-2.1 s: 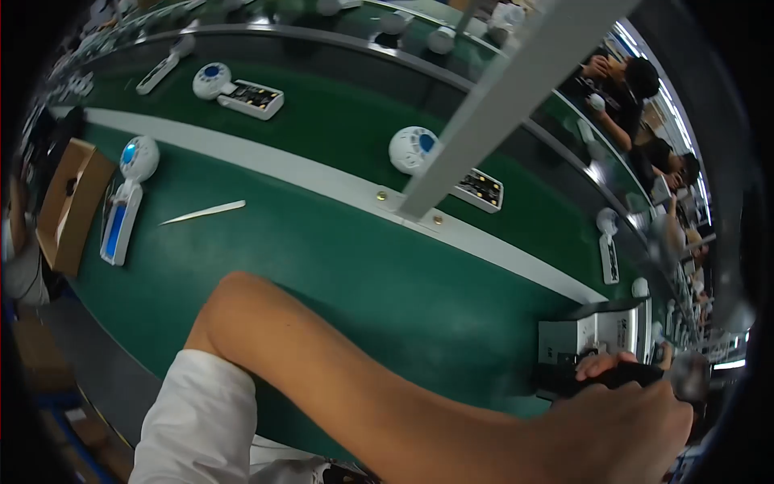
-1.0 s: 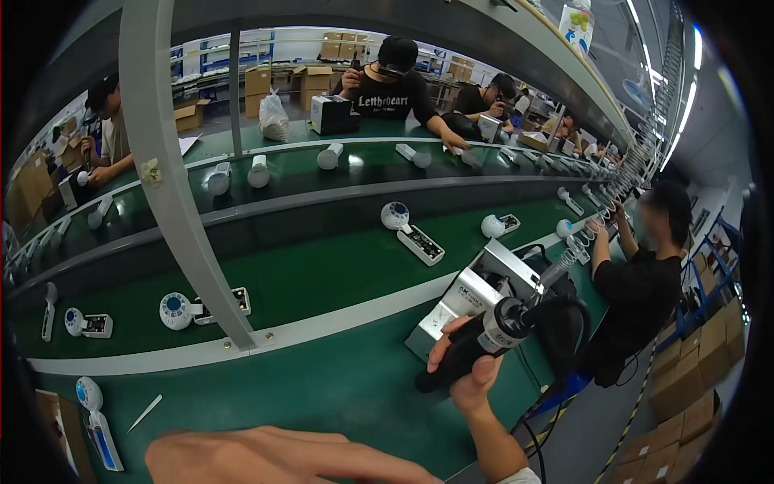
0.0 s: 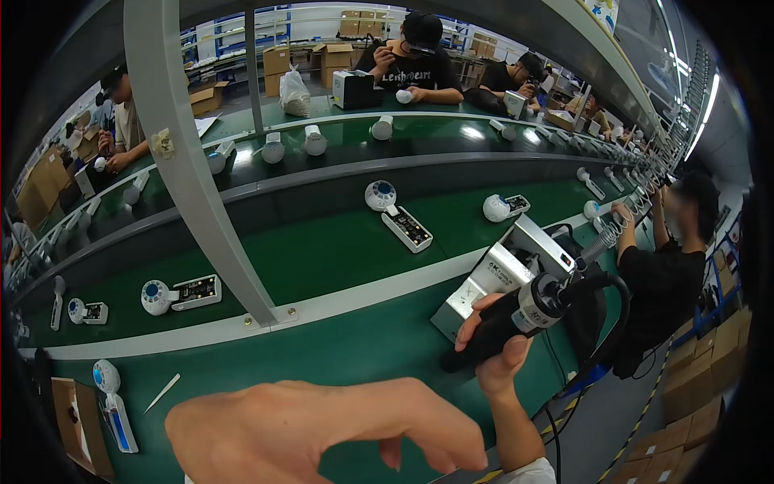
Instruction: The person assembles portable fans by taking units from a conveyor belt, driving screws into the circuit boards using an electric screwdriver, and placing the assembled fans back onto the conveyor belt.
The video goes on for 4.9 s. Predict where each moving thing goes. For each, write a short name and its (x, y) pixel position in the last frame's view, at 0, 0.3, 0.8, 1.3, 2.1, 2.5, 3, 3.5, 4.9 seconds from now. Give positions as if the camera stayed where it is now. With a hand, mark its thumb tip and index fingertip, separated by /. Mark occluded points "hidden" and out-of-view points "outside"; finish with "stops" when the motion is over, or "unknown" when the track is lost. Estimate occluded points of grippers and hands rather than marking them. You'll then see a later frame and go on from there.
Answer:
black electric screwdriver: (505, 323) (531, 310) (559, 290) (568, 276) (602, 232) (568, 249) (576, 244) (617, 221) (617, 255)
white portable fan: (397, 217) (397, 217) (397, 217) (390, 219) (508, 316) (496, 326) (511, 323) (511, 305) (489, 319)
left hand: (429, 450)/(469, 421) (473, 440)/(517, 406) (510, 345)/(551, 335) (398, 239)/(413, 220) (514, 334)/(500, 314) (500, 338)/(484, 326) (513, 335)/(501, 321) (521, 319)/(508, 306) (484, 334)/(477, 320)
right hand: (526, 344)/(479, 303) (548, 329)/(500, 295) (577, 302)/(528, 277) (589, 278)/(543, 262) (664, 213)/(590, 194) (641, 231)/(555, 208) (650, 239)/(562, 214) (671, 207)/(600, 182) (683, 238)/(615, 214)

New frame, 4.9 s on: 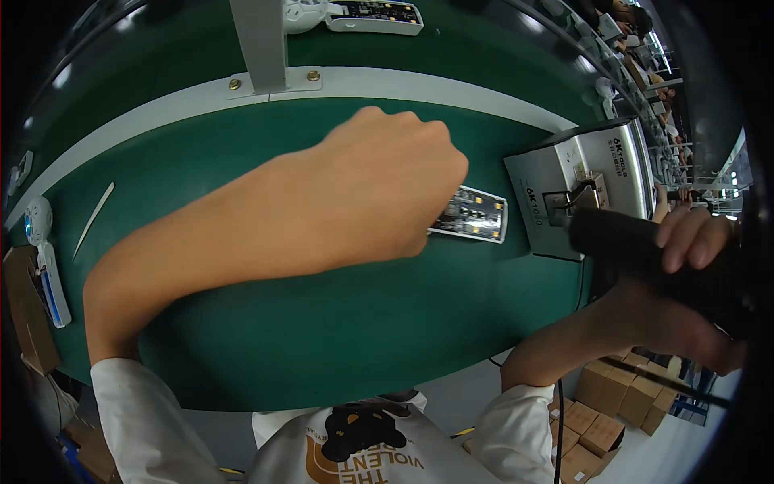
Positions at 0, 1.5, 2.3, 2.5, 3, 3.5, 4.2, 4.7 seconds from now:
black electric screwdriver: (663, 257) (619, 227) (670, 228) (633, 269) (610, 269) (586, 274) (647, 287) (680, 248)
white portable fan: (417, 201) (414, 206) (413, 204) (413, 204) (414, 205) (410, 207) (474, 148) outside
left hand: (398, 222)/(395, 192) (411, 236)/(426, 200) (413, 235)/(427, 200) (411, 232)/(424, 202) (407, 229)/(418, 198) (401, 225)/(418, 193) (452, 155)/(462, 143) outside
right hand: (729, 343)/(708, 206) (703, 323)/(667, 174) (713, 329)/(705, 235) (690, 376)/(684, 250) (687, 377)/(665, 219) (689, 369)/(650, 193) (680, 402)/(706, 263) (703, 289)/(662, 182)

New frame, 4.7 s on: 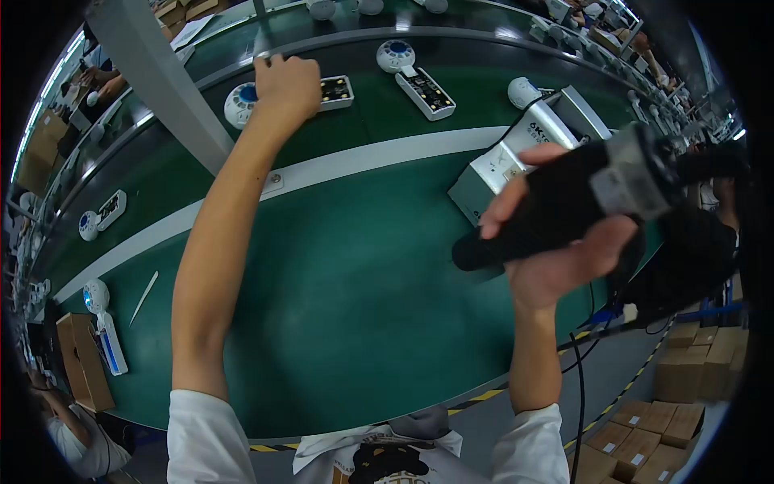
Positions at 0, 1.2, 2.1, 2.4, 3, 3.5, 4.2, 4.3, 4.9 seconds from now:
black electric screwdriver: (571, 200) (604, 139) (584, 150) (576, 154) (521, 175) (498, 187) (587, 154) (581, 162) (516, 166)
white portable fan: (288, 99) (242, 150) stops
white portable fan: (415, 80) (453, 212) (429, 226) (426, 215) (442, 205) (422, 212) (400, 223) stops
left hand: (299, 92)/(299, 84) (440, 235)/(433, 204) (421, 252)/(419, 224) (430, 233)/(413, 217) (441, 230)/(436, 205) (422, 237)/(418, 213) (420, 246)/(422, 216) (429, 235)/(417, 222) (424, 238)/(414, 225)
right hand: (625, 232)/(529, 140) (694, 169)/(599, 96) unknown

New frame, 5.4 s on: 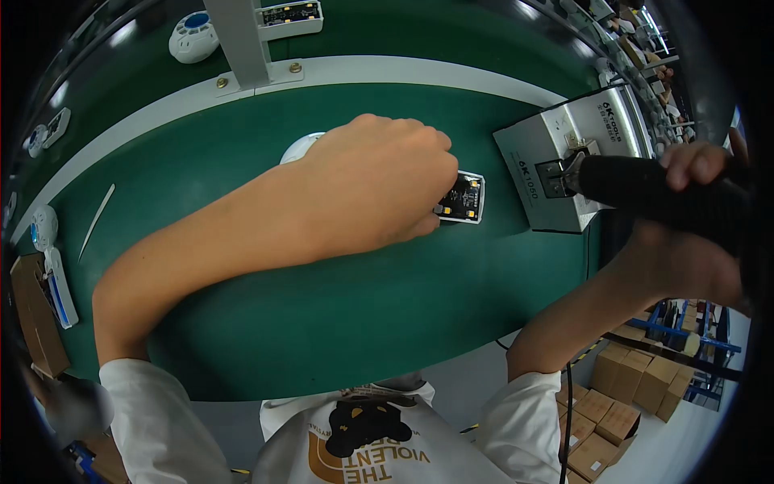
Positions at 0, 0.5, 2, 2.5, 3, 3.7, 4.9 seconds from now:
black electric screwdriver: (668, 196) (635, 233) (636, 247) (629, 192) (656, 195) (633, 172) (623, 141)
white portable fan: (385, 183) (384, 183) (386, 183) (375, 73) outside (156, 66) (156, 66)
white portable fan: hidden hidden (570, 46) (570, 46) (570, 46) (538, 29) (486, 169)
left hand: (406, 223)/(416, 183) (418, 206)/(406, 186) (416, 206)/(405, 185) (414, 117)/(421, 78) (430, 16)/(434, 8) (534, 50)/(547, 39) (464, 186)/(465, 167)
right hand: (738, 302)/(708, 209) (714, 367)/(671, 227) (715, 363)/(690, 210) (702, 244)/(615, 135) (700, 249)/(603, 137) (674, 216)/(600, 135) (725, 219)/(625, 76)

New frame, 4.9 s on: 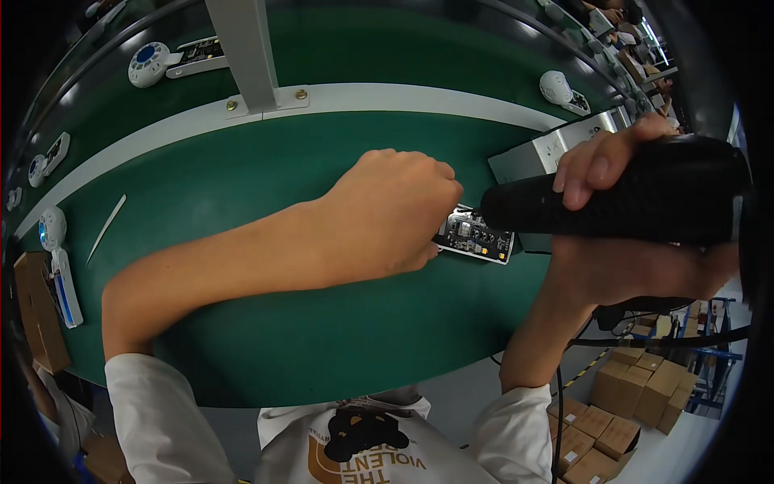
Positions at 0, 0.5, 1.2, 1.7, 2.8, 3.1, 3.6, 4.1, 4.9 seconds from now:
black electric screwdriver: (619, 196) (602, 184) (606, 251) (567, 244) (556, 256) (657, 238) (615, 229) (602, 210) (613, 268)
white portable fan: (433, 225) (431, 222) (428, 222) (426, 221) (423, 219) (397, 211) stops
left hand: (420, 237)/(421, 214) (417, 227)/(414, 213) (411, 238)/(415, 209) (418, 234)/(418, 210) (425, 232)/(424, 208) (388, 227)/(391, 199) (411, 235)/(412, 216) (405, 241)/(416, 207) (415, 232)/(409, 219)

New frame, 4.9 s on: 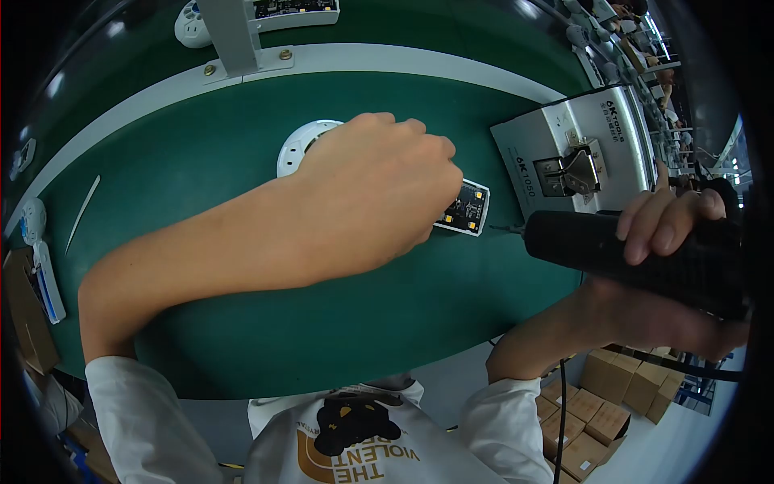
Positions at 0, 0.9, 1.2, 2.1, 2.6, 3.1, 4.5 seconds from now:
black electric screwdriver: (639, 257) (630, 275) (641, 213) (643, 200) (619, 200) (626, 185) (583, 144)
white portable fan: (385, 185) (384, 186) (385, 185) (363, 10) stops
white portable fan: hidden (570, 36) (570, 36) (570, 36) (570, 36) (535, 22) (536, 130)
left hand: (408, 209)/(401, 193) (407, 213)/(408, 190) (403, 207)/(408, 185) (442, 36)/(457, 17) (490, 99)/(504, 95) (522, 42)/(538, 39) (486, 167)/(480, 158)
right hand: (710, 382)/(695, 247) (688, 412)/(678, 258) (707, 285)/(648, 150) (688, 258)/(621, 151) (653, 250)/(601, 170) (648, 219)/(598, 155) (649, 180)/(592, 114)

